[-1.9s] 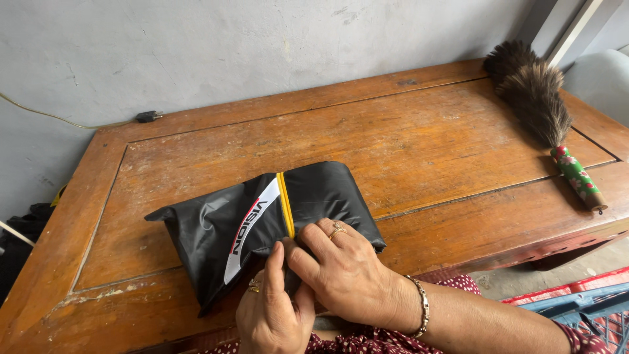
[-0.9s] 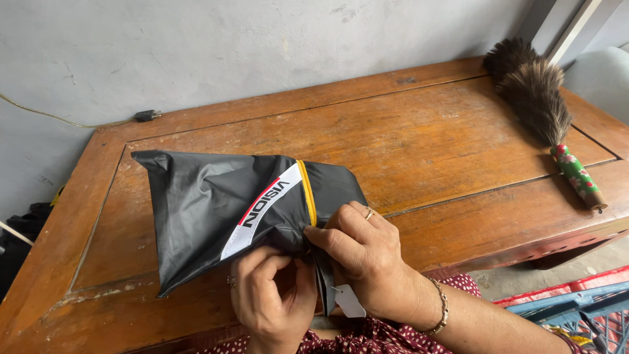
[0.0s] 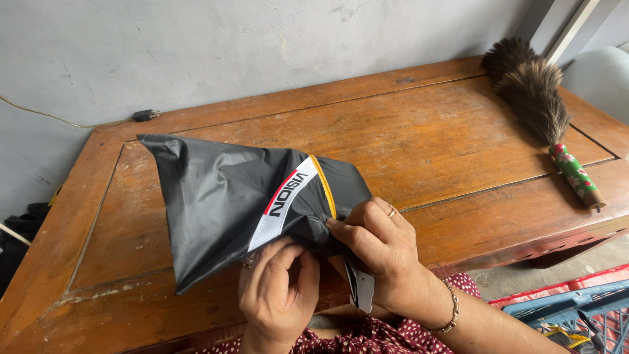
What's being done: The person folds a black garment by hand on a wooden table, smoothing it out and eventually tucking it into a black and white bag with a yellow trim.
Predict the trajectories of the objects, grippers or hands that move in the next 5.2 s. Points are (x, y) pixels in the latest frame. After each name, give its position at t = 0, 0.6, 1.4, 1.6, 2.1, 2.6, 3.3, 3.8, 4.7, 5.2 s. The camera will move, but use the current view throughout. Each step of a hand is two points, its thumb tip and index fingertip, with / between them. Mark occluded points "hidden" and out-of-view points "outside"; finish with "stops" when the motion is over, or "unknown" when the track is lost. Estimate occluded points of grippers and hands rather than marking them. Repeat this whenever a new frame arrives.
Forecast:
black VISION bag with yellow zipper: (241, 202) (253, 168) (303, 139) (324, 144) (300, 133) (284, 93) (292, 80) (295, 83) (282, 95) (284, 94)
folded black garment: (346, 187) (352, 204) (340, 245) (338, 248) (328, 234) (316, 198) (307, 171) (310, 174) (295, 169) (302, 167)
left hand: (300, 250)/(304, 257) (342, 267)/(312, 234) (321, 277)/(294, 215) (325, 269)/(300, 214) (310, 246)/(289, 201) (292, 194)/(255, 156) (283, 154)/(248, 122) (289, 171)/(265, 137) (267, 148)/(258, 131) (276, 145)/(270, 126)
right hand: (331, 262)/(331, 232) (331, 245)/(347, 235) (425, 242)/(426, 136) (393, 210)/(357, 135) (353, 214)/(334, 195) (334, 173)/(314, 155) (318, 155)/(317, 128) (320, 163)/(318, 131) (321, 154)/(305, 132) (322, 151)/(313, 127)

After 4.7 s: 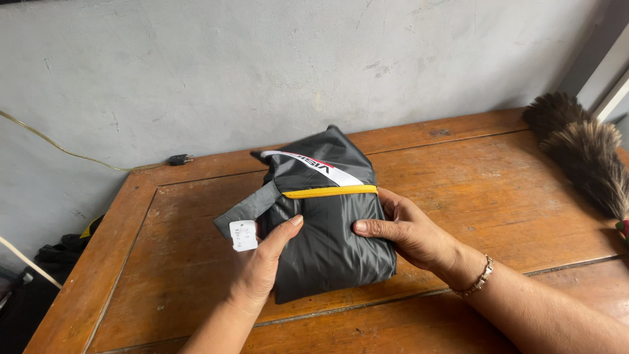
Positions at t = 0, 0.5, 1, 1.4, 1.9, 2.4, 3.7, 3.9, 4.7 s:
black VISION bag with yellow zipper: (319, 165) (321, 164) (324, 164) (339, 144) (342, 142) (310, 153) (289, 151) (283, 148) (281, 133)
folded black garment: (329, 244) (336, 241) (344, 243) (337, 241) (379, 225) (341, 242) (326, 241) (324, 241) (322, 246)
left hand: (301, 222)/(292, 201) (312, 221)/(305, 196) (324, 236)/(306, 221) (351, 245)/(343, 226) (318, 238)/(326, 221) (327, 237)/(305, 219) (297, 215)/(278, 199) (293, 219)/(279, 206) (284, 210)/(277, 192)
right hand: (359, 232)/(340, 200) (358, 224)/(347, 193) (361, 218)/(379, 162) (348, 220)/(339, 201) (327, 267)/(295, 247) (371, 246)/(372, 199) (335, 227)/(340, 188) (333, 230)/(342, 217) (329, 232)/(367, 224)

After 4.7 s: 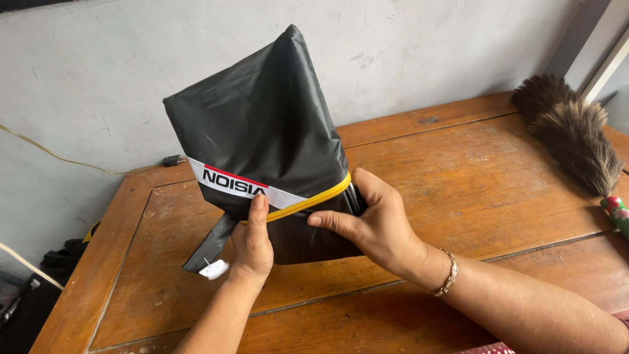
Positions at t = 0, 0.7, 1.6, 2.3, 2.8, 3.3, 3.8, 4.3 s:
black VISION bag with yellow zipper: (260, 128) (300, 138) (315, 158) (212, 123) (255, 118) (293, 141) stops
folded black garment: (307, 236) (298, 270) (317, 262) (305, 214) (342, 168) (337, 212) (318, 224) (319, 235)
left hand: (269, 203)/(264, 187) (251, 181)/(304, 212) (257, 194)/(281, 188) (220, 210)/(236, 198) (279, 205)/(292, 188) (306, 212)/(285, 195) (292, 208)/(269, 192) (312, 220)/(274, 186)
right hand: (311, 221)/(347, 212) (332, 239)/(324, 211) (344, 224)/(342, 223) (316, 221)/(337, 214) (336, 188)/(362, 196) (298, 284)/(299, 274) (332, 197)/(328, 178) (326, 204)/(338, 185)

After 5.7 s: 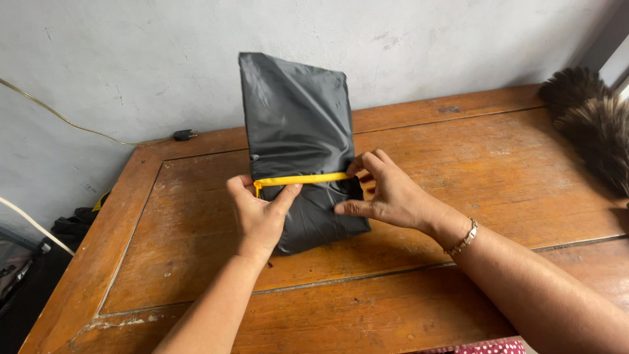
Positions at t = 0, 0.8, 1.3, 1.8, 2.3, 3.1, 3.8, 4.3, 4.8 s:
black VISION bag with yellow zipper: (297, 120) (267, 97) (288, 107) (283, 111) (301, 111) (321, 138) (335, 99) (326, 107) (340, 108)
folded black garment: (316, 214) (322, 200) (332, 213) (338, 216) (339, 212) (342, 228) (340, 201) (321, 215) (321, 222)
left hand: (297, 190)/(257, 185) (304, 201)/(285, 162) (311, 204)/(298, 170) (317, 204)/(305, 169) (324, 211)/(312, 184) (323, 206)/(302, 198) (339, 230)/(309, 172) (338, 228)/(307, 194) (350, 220)/(306, 196)
right hand: (338, 215)/(353, 181) (351, 186)/(354, 161) (357, 189)/(369, 178) (364, 170)/(374, 170) (357, 176)/(367, 169) (359, 213)/(347, 182) (365, 171)/(358, 169) (337, 208)/(334, 190) (337, 205)/(349, 202)

